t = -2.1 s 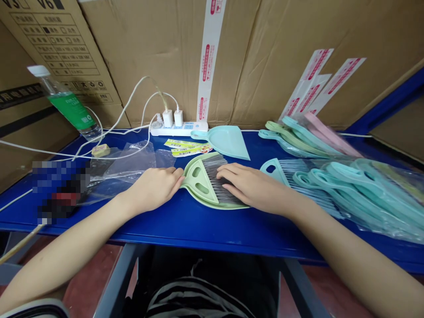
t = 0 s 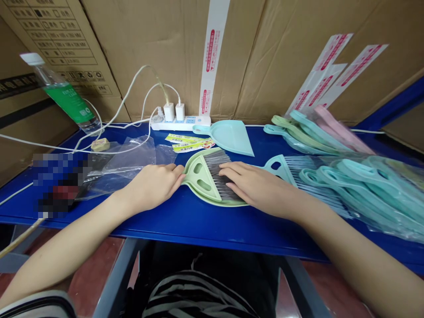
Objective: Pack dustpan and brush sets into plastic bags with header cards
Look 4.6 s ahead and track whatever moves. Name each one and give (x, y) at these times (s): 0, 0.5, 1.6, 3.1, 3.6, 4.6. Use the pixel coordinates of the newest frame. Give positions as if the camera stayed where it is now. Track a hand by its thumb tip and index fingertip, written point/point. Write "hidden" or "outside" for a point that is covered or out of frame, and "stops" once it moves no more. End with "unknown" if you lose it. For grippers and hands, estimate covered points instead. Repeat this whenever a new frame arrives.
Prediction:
right hand: (229, 181)/(216, 179) (228, 182)/(215, 179) (222, 198)/(218, 203) (225, 187)/(222, 177) stops

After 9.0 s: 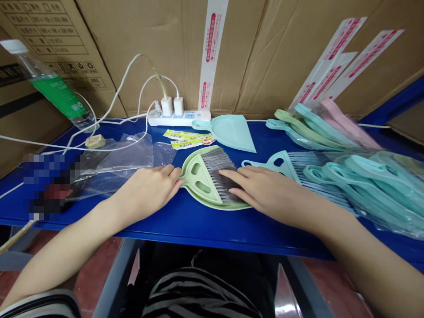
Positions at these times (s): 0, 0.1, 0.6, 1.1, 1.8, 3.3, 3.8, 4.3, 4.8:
green dustpan and brush set: (214, 178) (214, 177) (214, 178) (214, 178) (214, 180) (212, 182) (210, 183) stops
left hand: (183, 181)/(171, 184) (183, 181)/(171, 184) (182, 181)/(171, 184) (183, 180)/(172, 184) (182, 179)/(173, 182) (179, 175)/(176, 175) (177, 173)/(175, 175) (164, 153)/(169, 152) (168, 143)/(177, 144)
right hand: (231, 184)/(217, 174) (231, 184)/(217, 173) (230, 180)/(217, 175) (227, 185)/(209, 181) (236, 195)/(219, 184) (258, 150)/(248, 151) (264, 169)/(254, 168) (265, 160)/(250, 161) (257, 161)/(256, 163)

